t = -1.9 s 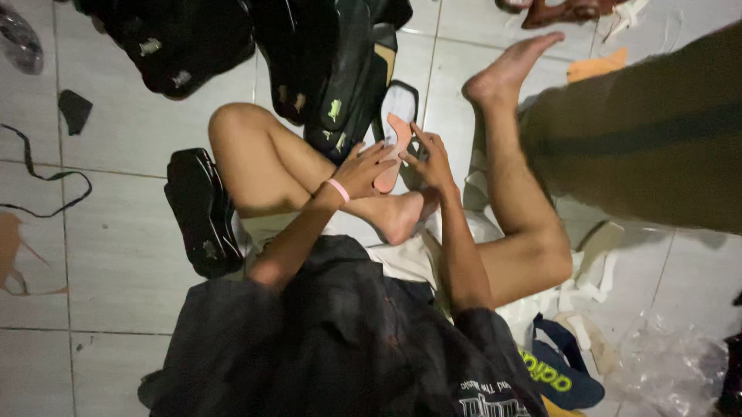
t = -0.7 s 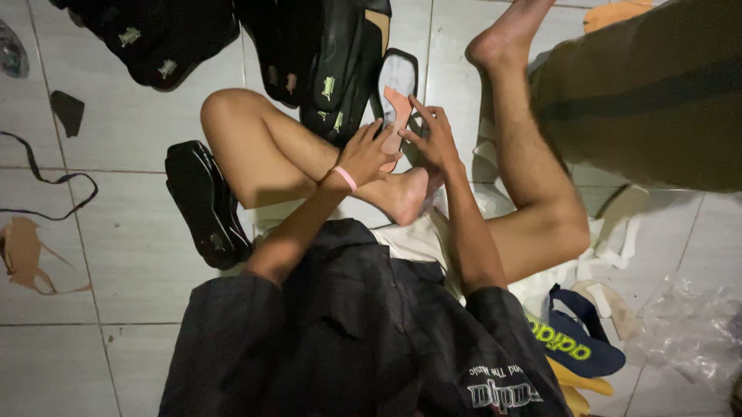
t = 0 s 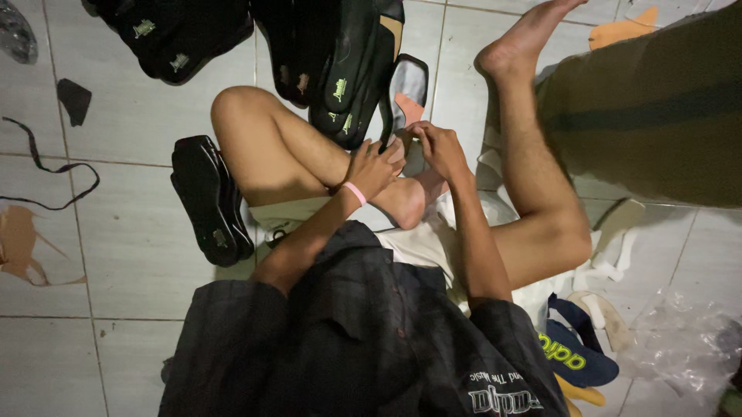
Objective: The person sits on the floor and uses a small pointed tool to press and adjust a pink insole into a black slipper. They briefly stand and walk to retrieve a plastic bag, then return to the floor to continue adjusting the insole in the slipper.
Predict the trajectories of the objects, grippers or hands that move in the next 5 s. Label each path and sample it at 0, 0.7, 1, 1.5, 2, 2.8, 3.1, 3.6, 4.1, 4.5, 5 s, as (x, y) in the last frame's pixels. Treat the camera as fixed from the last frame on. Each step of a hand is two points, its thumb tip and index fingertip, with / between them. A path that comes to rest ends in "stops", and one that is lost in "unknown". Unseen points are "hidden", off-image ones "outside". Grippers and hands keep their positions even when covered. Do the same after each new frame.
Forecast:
pink insole piece: (407, 118) (406, 122) (408, 115) (366, 52) (404, 108) (414, 111) (415, 111) (407, 114) (400, 121) stops
small pointed tool: (410, 127) (399, 99) (452, 126) (451, 106) hidden hidden hidden hidden hidden hidden hidden
black slipper sole: (406, 107) (407, 99) (404, 101) (352, 37) (349, 47) stops
left hand: (395, 177)/(404, 160) (404, 179)/(407, 159) (406, 150)/(401, 131) (372, 98)/(354, 77) (392, 159)/(405, 114) (399, 163)/(416, 133) (395, 163)/(416, 144) (392, 161)/(402, 155) (376, 169)/(395, 158) (376, 172)/(394, 159) (378, 175)/(396, 160)
right hand: (417, 128)/(411, 126) (418, 102)/(409, 89) (474, 128)/(464, 125) (464, 103)/(453, 103) (405, 117)/(431, 79) (418, 114)/(438, 82) (419, 121)/(435, 88) (409, 133)/(429, 100) (403, 138)/(422, 107) stops

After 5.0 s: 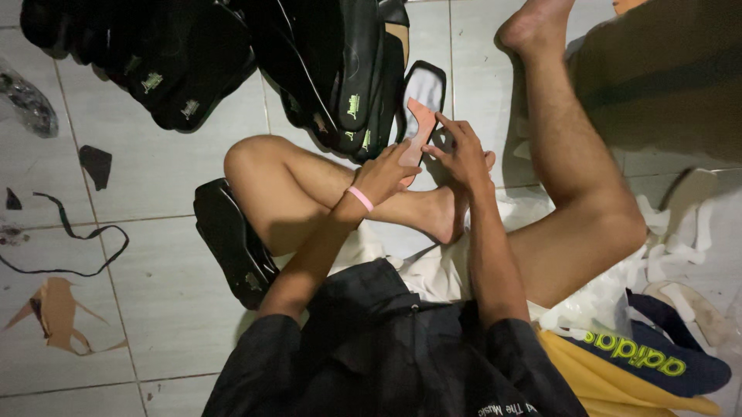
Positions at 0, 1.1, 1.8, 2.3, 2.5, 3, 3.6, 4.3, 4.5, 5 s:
pink insole piece: (419, 134) (420, 129) (421, 121) (342, 62) (421, 126) (415, 134) (417, 139) (418, 138) (418, 129) (420, 129)
small pointed tool: hidden (421, 135) (473, 116) (469, 116) (463, 128) hidden hidden (467, 123) (422, 126) (420, 136)
black slipper sole: (420, 116) (420, 116) (417, 114) (354, 56) stops
left hand: (403, 189)/(419, 171) (404, 184)/(411, 168) (410, 157)/(411, 140) (350, 108)/(336, 90) (416, 162)/(408, 141) (390, 185)/(410, 154) (395, 190)/(416, 175) (400, 181)/(412, 177) (408, 179)/(410, 175) (414, 177)/(403, 170)
right hand: (423, 151)/(438, 113) (438, 132)/(432, 130) (508, 124)/(495, 119) (495, 120)/(482, 116) (476, 124)/(467, 128) (416, 149)/(436, 111) (419, 154)/(435, 116) (482, 116)/(470, 114) (437, 132)/(430, 128) (433, 137)/(429, 131)

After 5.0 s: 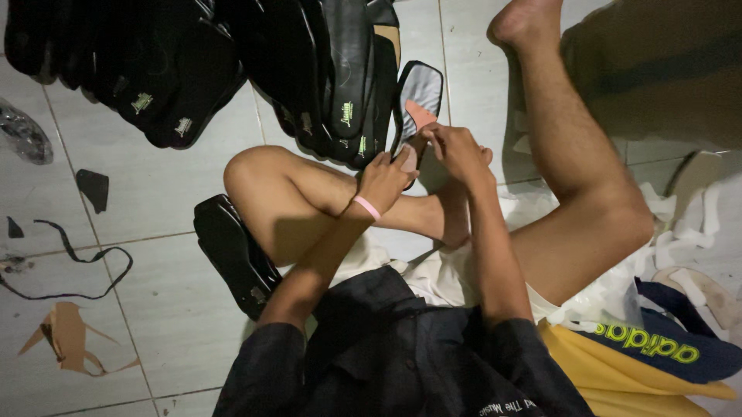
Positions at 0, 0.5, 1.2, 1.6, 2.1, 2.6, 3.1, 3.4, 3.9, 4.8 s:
pink insole piece: (417, 127) (424, 124) (300, 89) (300, 93) (360, 107) (414, 130) (413, 140) (414, 138) stops
small pointed tool: (417, 134) (455, 113) (453, 119) (450, 118) (461, 126) hidden hidden hidden hidden (416, 136)
black slipper sole: (415, 116) (424, 110) (281, 68) (282, 59) (287, 87) stops
left hand: (413, 176)/(403, 169) (416, 162)/(416, 146) (310, 111)/(301, 96) (323, 121)/(300, 99) (377, 138)/(344, 117) (419, 180)/(406, 139) (395, 190)/(409, 155) (400, 191)/(414, 158) (403, 194)/(419, 174) (405, 191)/(418, 179)
right hand: (431, 135)/(426, 129) (477, 112)/(465, 109) (473, 114)/(462, 111) (470, 113)/(460, 111) (483, 108)/(472, 113) (421, 145)/(431, 111) (423, 144)/(431, 111) (423, 143)/(434, 109) (422, 147)/(432, 112) (432, 137)/(423, 134)

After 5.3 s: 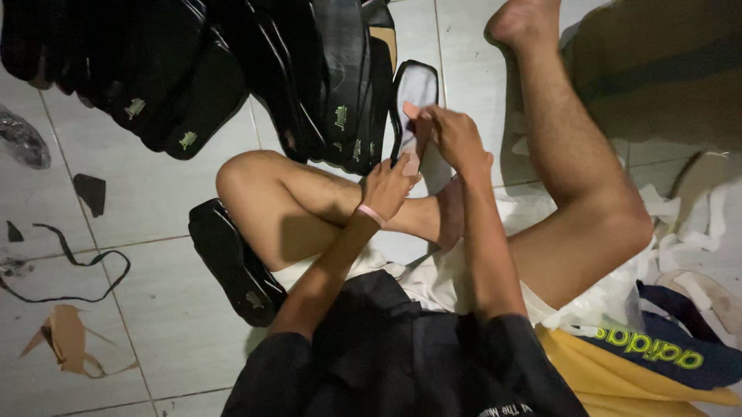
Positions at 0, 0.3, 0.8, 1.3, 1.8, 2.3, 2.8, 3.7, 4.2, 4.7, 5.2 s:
pink insole piece: (415, 130) (417, 124) (390, 95) (417, 126) (408, 137) (408, 138) (408, 139) (413, 132) (418, 129) (419, 126) (349, 82)
small pointed tool: (417, 109) (453, 116) (454, 126) (434, 125) hidden hidden hidden (438, 123) (412, 137) (425, 105) (469, 115)
black slipper sole: (413, 111) (419, 108) (396, 85) (309, 77) (309, 77) (309, 77) (309, 77) (309, 77) (309, 77) (309, 77) hidden
black slipper sole: hidden (411, 117) (411, 117) (411, 117) (411, 117) (411, 117) (411, 117) (411, 117) (411, 117) (410, 109) (328, 79)
left hand: (405, 188)/(417, 177) (415, 170)/(412, 149) (372, 142)/(368, 128) (413, 174)/(401, 147) (388, 190)/(405, 153) (386, 193)/(412, 177) (391, 187)/(408, 181) (410, 180)/(399, 179) (409, 180)/(407, 179) (418, 169)/(413, 151) (350, 125)/(342, 113)
right hand: (428, 118)/(423, 114) (474, 120)/(462, 115) (480, 126)/(468, 123) (441, 130)/(444, 122) (411, 146)/(427, 108) (413, 152)/(427, 115) (413, 152)/(427, 115) (446, 118)/(444, 123) (426, 137)/(420, 133) (446, 107)/(435, 101) (501, 116)/(490, 114)

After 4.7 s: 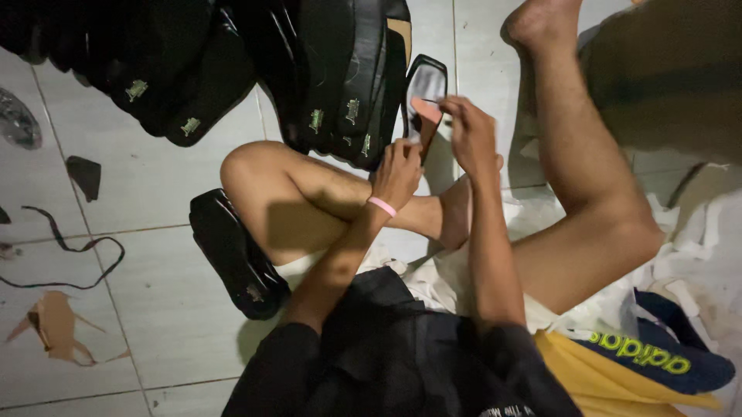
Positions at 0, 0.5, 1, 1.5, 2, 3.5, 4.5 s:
pink insole piece: (425, 123) (358, 74) (421, 122) (416, 131) (415, 133) (417, 125) (426, 115)
small pointed tool: (434, 102) (477, 115) (456, 124) hidden hidden (421, 126) (497, 112)
black slipper sole: (423, 107) (341, 70) (319, 74) stops
black slipper sole: hidden (420, 112) (420, 112) (420, 112) (420, 112) (420, 112) (436, 101)
left hand: (421, 167)/(417, 148) (356, 119)/(349, 106) (414, 166)/(396, 133) (392, 182)/(411, 140) (390, 188)/(416, 154) (405, 172)/(413, 167) (414, 160)/(420, 141)
right hand: (455, 106)/(444, 99) (510, 118)/(497, 115) (456, 123)/(462, 111) (420, 137)/(435, 102) (420, 140)/(435, 107) (437, 118)/(429, 114) (529, 127)/(511, 118)

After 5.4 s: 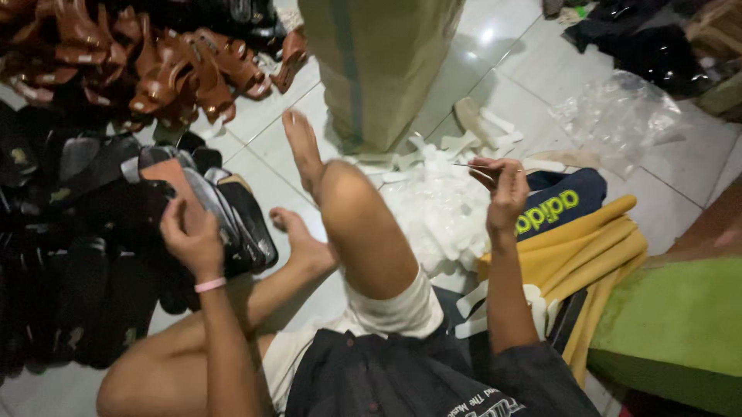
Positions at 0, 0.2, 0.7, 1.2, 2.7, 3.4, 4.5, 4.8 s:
pink insole piece: (176, 191) (228, 163) (293, 197) (277, 179) (289, 31) hidden hidden hidden
small pointed tool: (471, 166) (423, 156) (329, 217) (333, 220) hidden hidden hidden hidden
black slipper sole: (174, 197) (207, 187) hidden hidden hidden hidden hidden hidden
left hand: (206, 205)/(175, 189) (248, 182)/(229, 165) (299, 204)/(289, 195) (292, 192)/(274, 183) (466, 56)/(464, 42) outside/(443, 11) outside outside
right hand: (511, 162)/(493, 165) (438, 146)/(430, 145) (335, 200)/(330, 207) (335, 216)/(333, 216) (588, 61)/(580, 89) outside outside outside

